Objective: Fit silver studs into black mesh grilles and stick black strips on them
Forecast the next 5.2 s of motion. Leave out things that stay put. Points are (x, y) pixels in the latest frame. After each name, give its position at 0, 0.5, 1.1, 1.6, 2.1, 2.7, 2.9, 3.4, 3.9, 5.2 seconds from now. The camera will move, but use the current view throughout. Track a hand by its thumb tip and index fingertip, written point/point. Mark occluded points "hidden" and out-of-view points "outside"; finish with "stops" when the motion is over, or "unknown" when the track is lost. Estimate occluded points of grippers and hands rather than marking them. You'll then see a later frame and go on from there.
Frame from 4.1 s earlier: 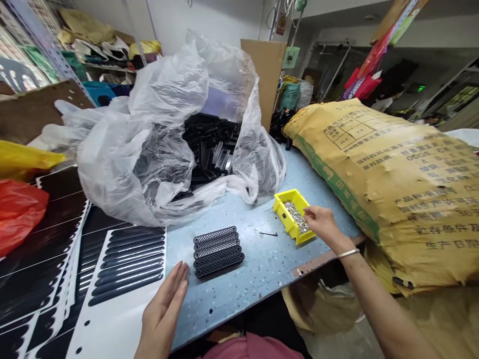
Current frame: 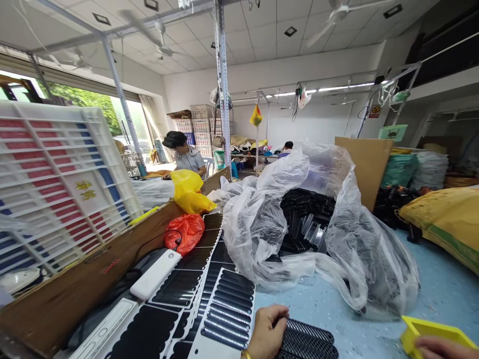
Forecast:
set of black mesh grilles: (305, 341) (310, 356) (309, 357) (310, 353) stops
handful of silver studs: hidden (339, 330) (308, 338) (311, 339) (315, 342) stops
left hand: (287, 319)/(291, 312) (284, 309)/(290, 305) (290, 343)/(303, 334) (293, 329)/(302, 334) (293, 321)/(302, 322) (292, 307)/(289, 304) (284, 301)/(279, 301) (294, 310)/(285, 316) (293, 308)/(287, 316) (290, 313)/(289, 320)

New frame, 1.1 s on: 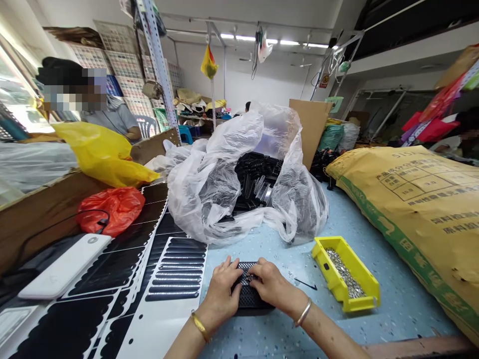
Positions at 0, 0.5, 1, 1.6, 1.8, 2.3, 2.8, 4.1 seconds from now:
left hand: (235, 285)/(246, 274) (238, 273)/(246, 274) (239, 267)/(246, 266) (238, 257)/(236, 255) (231, 255)/(228, 255) (240, 259)/(233, 265) (239, 258)/(235, 265) (237, 262)/(235, 268)
right hand: (255, 279)/(248, 279) (258, 270)/(254, 275) (260, 270)/(257, 267) (263, 261)/(267, 261) (259, 262)/(264, 263) (264, 262)/(267, 267) (265, 261)/(270, 266) (268, 263)/(272, 268)

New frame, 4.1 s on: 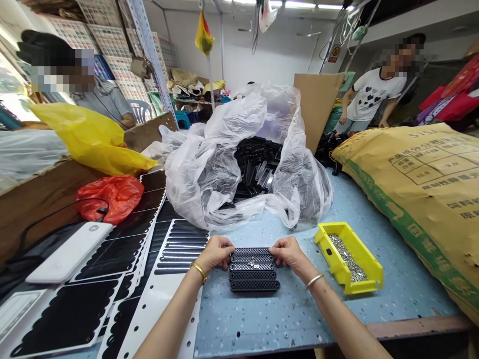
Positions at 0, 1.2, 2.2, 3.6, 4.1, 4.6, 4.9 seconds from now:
left hand: (237, 249)/(236, 254) (234, 247)/(235, 254) (234, 250)/(236, 245) (236, 260)/(242, 255) (238, 253)/(227, 269) stops
right hand: (269, 249)/(272, 254) (267, 248)/(271, 253) (265, 251)/(261, 252) (265, 259)/(260, 258) (266, 252)/(273, 263) (269, 255)/(272, 261) (270, 255)/(274, 260)

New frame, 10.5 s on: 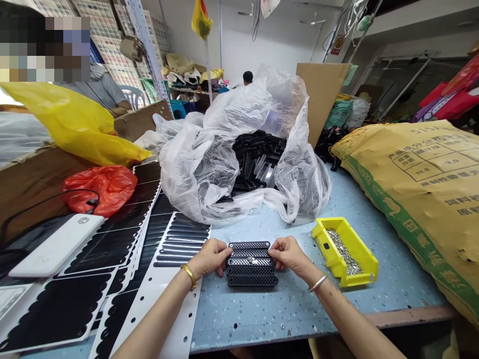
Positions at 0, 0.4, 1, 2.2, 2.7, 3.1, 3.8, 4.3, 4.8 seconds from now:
left hand: (235, 249)/(226, 261) (240, 260)/(246, 258) (241, 261)/(245, 264) (237, 257)/(227, 268) (236, 257)/(227, 268) (231, 257)/(226, 268) (232, 256)/(229, 263) (244, 281)/(235, 278) (236, 282)/(230, 284)
right hand: (268, 251)/(271, 253) (262, 258)/(257, 257) (264, 262)/(259, 262) (267, 257)/(274, 265) (268, 261)/(274, 266) (268, 260)/(274, 266) (270, 256)/(273, 263) (266, 275)/(270, 271) (273, 279)/(274, 268)

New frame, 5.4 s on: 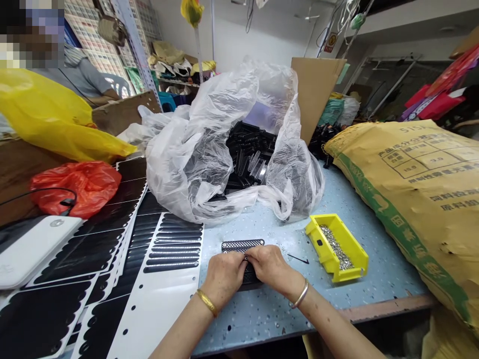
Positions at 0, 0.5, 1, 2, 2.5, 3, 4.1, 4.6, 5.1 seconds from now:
left hand: (243, 260)/(244, 264) (232, 266)/(234, 278) (219, 269)/(212, 280) (231, 265)/(219, 278) (230, 264)/(218, 281) (227, 263)/(216, 280) (232, 272)/(217, 280) (231, 273)/(217, 280) (228, 267)/(216, 278)
right hand: (251, 256)/(248, 264) (259, 265)/(253, 266) (266, 263)/(267, 270) (262, 263)/(268, 268) (266, 266)/(270, 267) (266, 266)/(268, 270) stops

